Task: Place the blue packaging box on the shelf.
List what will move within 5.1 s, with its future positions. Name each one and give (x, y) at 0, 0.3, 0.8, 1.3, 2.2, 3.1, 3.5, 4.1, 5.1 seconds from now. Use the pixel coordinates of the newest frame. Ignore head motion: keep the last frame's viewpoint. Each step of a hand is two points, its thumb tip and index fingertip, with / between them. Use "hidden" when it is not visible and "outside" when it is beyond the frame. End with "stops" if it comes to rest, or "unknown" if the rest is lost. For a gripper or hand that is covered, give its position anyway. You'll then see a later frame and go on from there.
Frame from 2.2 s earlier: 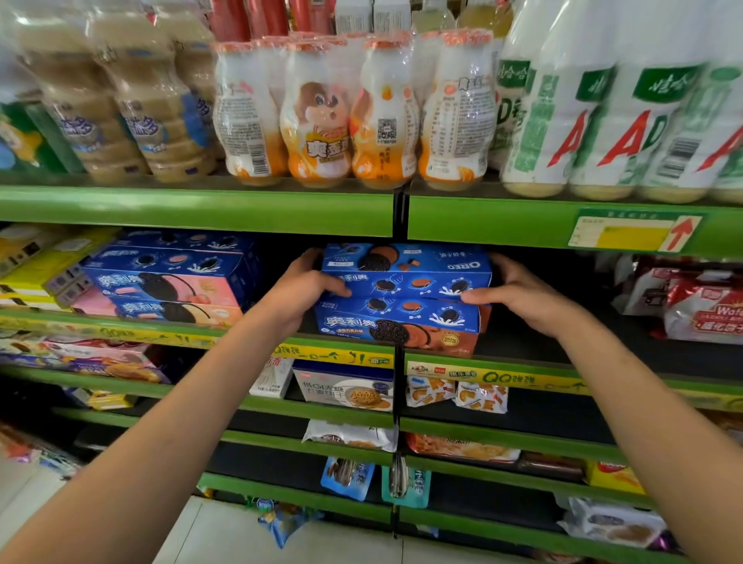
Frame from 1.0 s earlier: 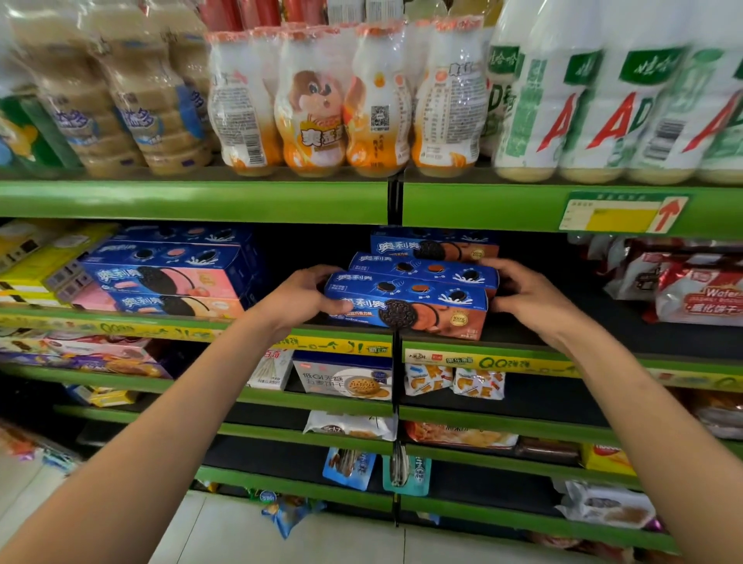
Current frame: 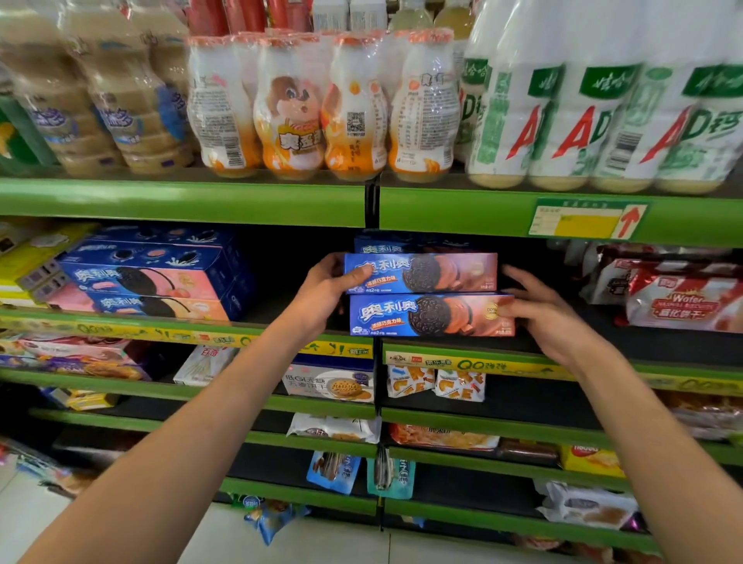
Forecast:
blue and brown Oreo box: (420, 273) (421, 273) (425, 271) (429, 276) (434, 277) (434, 277) (432, 277) (406, 271) (404, 279)
left hand: (371, 267)/(361, 259) (369, 270)/(360, 264) (371, 284)/(361, 250) (371, 299)/(370, 256) (370, 299)/(373, 253) (371, 296)/(374, 257) (364, 285)/(368, 256) (342, 304)/(354, 259) (336, 285)/(342, 270)
right hand: (493, 318)/(494, 269) (485, 313)/(487, 274) (495, 292)/(491, 270) (501, 287)/(495, 274) (502, 291)/(494, 276) (504, 286)/(492, 279) (491, 313)/(486, 277) (504, 338)/(500, 274) (501, 345)/(496, 298)

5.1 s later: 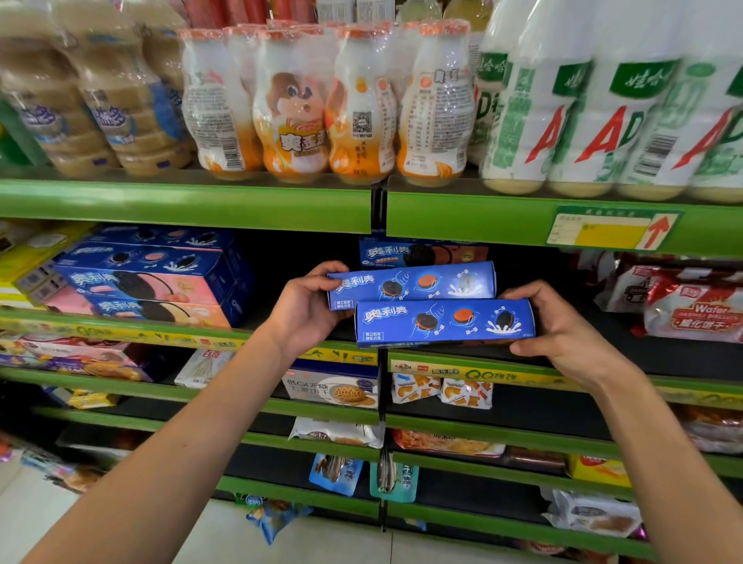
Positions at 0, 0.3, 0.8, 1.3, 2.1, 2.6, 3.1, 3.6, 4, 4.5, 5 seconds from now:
blue and brown Oreo box: (445, 322) (444, 322) (444, 323) (444, 323) (386, 311) (335, 313) (335, 312) (313, 313) (313, 314) (307, 312) (300, 311)
blue and brown Oreo box: (411, 285) (411, 286) (412, 286) (412, 287) (373, 269) (347, 269) (343, 277) (320, 279) (321, 280) (314, 279) (310, 278)
blue and brown Oreo box: (423, 252) (423, 252) (423, 252) (423, 252) (423, 252) (423, 252) (423, 252) (423, 252) (423, 252) (412, 255) (483, 303)
left hand: (340, 290)/(345, 275) (340, 287)/(346, 273) (341, 286)/(348, 274) (342, 285)/(350, 271) (298, 241)/(308, 244) (282, 230)/(290, 238) (360, 297)/(359, 273) (333, 292)/(331, 273) (332, 292)/(329, 284) (334, 290)/(328, 288) (405, 294)/(410, 266)
right hand: (510, 354)/(507, 306) (509, 354)/(507, 306) (510, 356)/(509, 307) (510, 355)/(509, 308) (440, 331)/(452, 260) (407, 287)/(429, 241) (393, 278)/(380, 270) (362, 264)/(351, 269) (368, 264)/(352, 265) (447, 275)/(450, 254) (530, 311)/(517, 275)

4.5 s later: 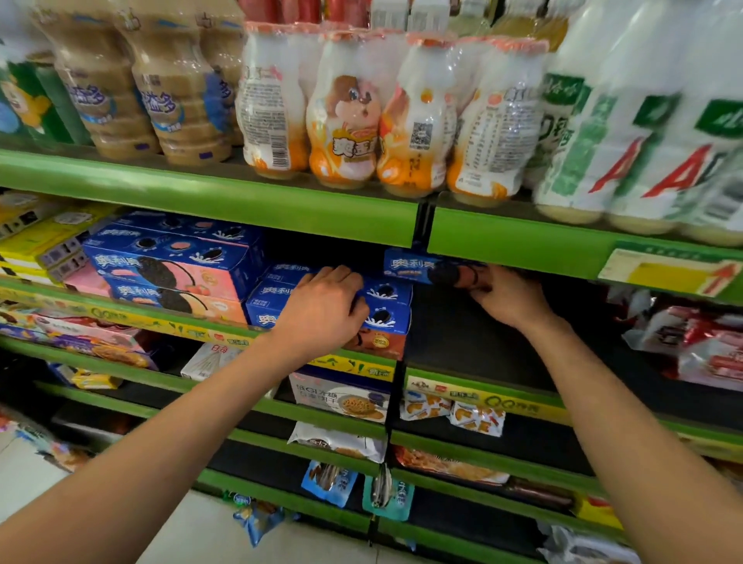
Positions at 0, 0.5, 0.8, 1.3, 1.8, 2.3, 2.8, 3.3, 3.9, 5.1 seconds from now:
blue and brown Oreo box: (438, 271) (513, 330) (538, 337) (545, 332) (550, 338) (554, 338) (551, 338) (546, 336) (553, 344) (554, 344)
left hand: (358, 299)/(350, 296) (431, 311)/(438, 282) (468, 328)/(483, 294) (459, 352)/(466, 289) (469, 365)/(473, 304) (477, 366)/(477, 306) (467, 365)/(473, 307) (480, 363)/(468, 303) (462, 367)/(478, 300) (467, 366)/(478, 302)
right hand: (471, 294)/(476, 273) (559, 343)/(548, 304) (584, 330)/(584, 306) (582, 363)/(603, 304) (593, 378)/(603, 304) (599, 381)/(602, 305) (597, 377)/(604, 308) (592, 367)/(598, 304) (599, 383)/(616, 312) (600, 382)/(621, 321)

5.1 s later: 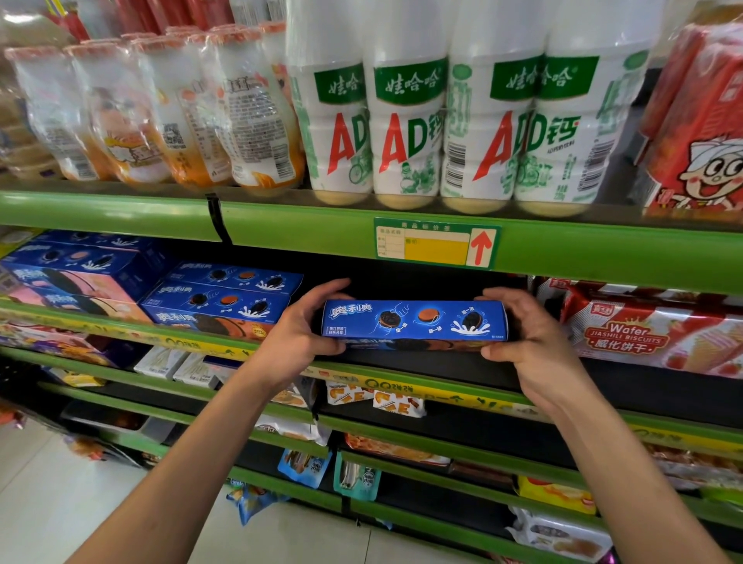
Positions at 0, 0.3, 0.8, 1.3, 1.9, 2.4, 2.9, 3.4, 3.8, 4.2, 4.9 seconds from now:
blue and brown Oreo box: (414, 323) (414, 322) (416, 315) (347, 273) (255, 259) (249, 258) (208, 262) hidden hidden hidden hidden
left hand: (344, 350)/(351, 286) (346, 339)/(341, 278) (350, 315)/(351, 275) (253, 302)/(259, 287) (246, 310)/(256, 287) (246, 312)/(256, 287) (203, 335)/(220, 320) outside outside outside outside
right hand: (481, 359)/(483, 296) (479, 351)/(485, 289) (474, 337)/(479, 291) (388, 279)/(389, 250) (316, 262)/(305, 253) (307, 255)/(290, 250) (303, 276)/(285, 263) (20, 558)/(7, 560) outside outside outside

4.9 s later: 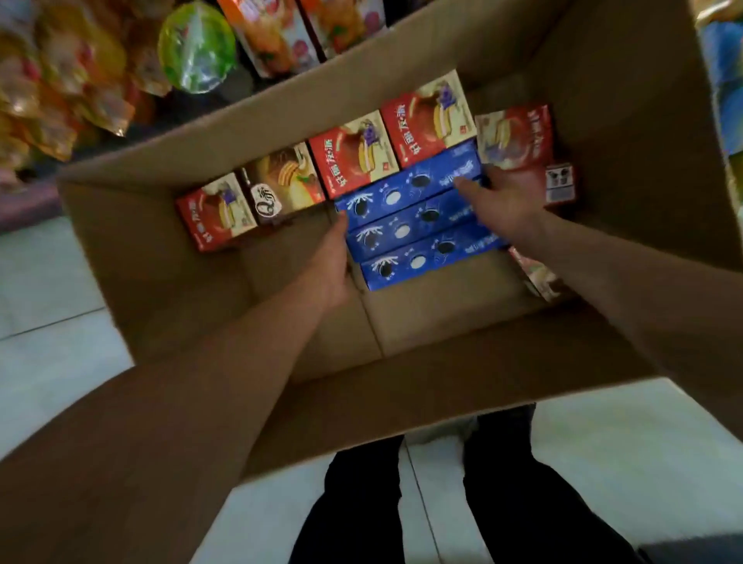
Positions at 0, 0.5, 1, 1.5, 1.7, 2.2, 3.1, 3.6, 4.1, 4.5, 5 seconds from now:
bunch of blue Oreo boxes: (420, 217) (417, 230) (414, 229) (409, 249) (417, 226) (411, 229) hidden hidden hidden hidden hidden
left hand: (351, 211)/(376, 228) (334, 209)/(373, 221) (336, 211)/(372, 223) (326, 235)/(366, 240) (345, 207)/(377, 216) (333, 204)/(372, 218) unknown
right hand: (456, 175)/(464, 177) (465, 192)/(472, 190) (456, 170)/(460, 172) (448, 192)/(458, 186) (453, 167)/(466, 162) (445, 158)/(450, 170) unknown

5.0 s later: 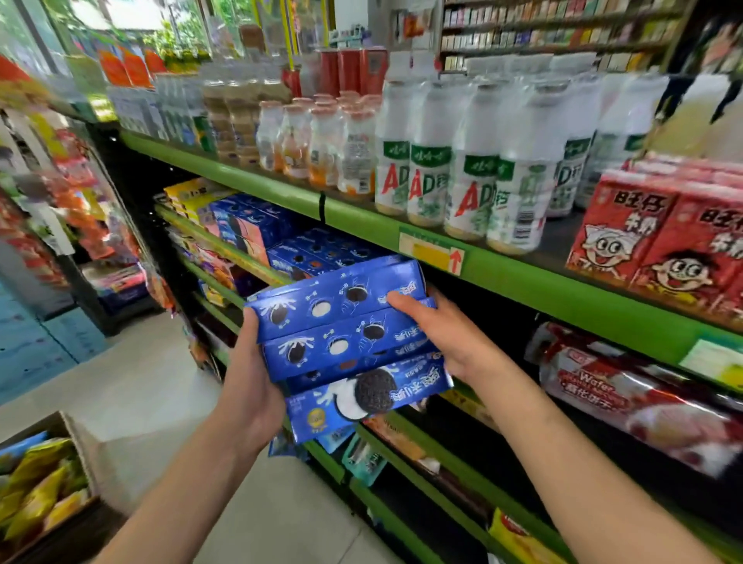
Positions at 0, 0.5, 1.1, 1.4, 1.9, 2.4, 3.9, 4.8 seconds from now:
bunch of blue Oreo boxes: (351, 347) (354, 347) (415, 302) (419, 304) (431, 315) (448, 317) stops
blue and brown Oreo box: hidden hidden (329, 304) (343, 301) (356, 299) (386, 293) stops
blue Oreo box: hidden hidden hidden hidden outside outside outside (225, 476)
left hand: (256, 309)/(304, 308) (305, 321)/(293, 315) (386, 292)/(387, 299) (421, 296)/(420, 297) (343, 301)/(328, 292) (345, 331)/(352, 322) outside (197, 434)/(201, 404)
right hand: (384, 295)/(390, 285) (388, 294)/(390, 289) (481, 279)/(469, 286) unknown

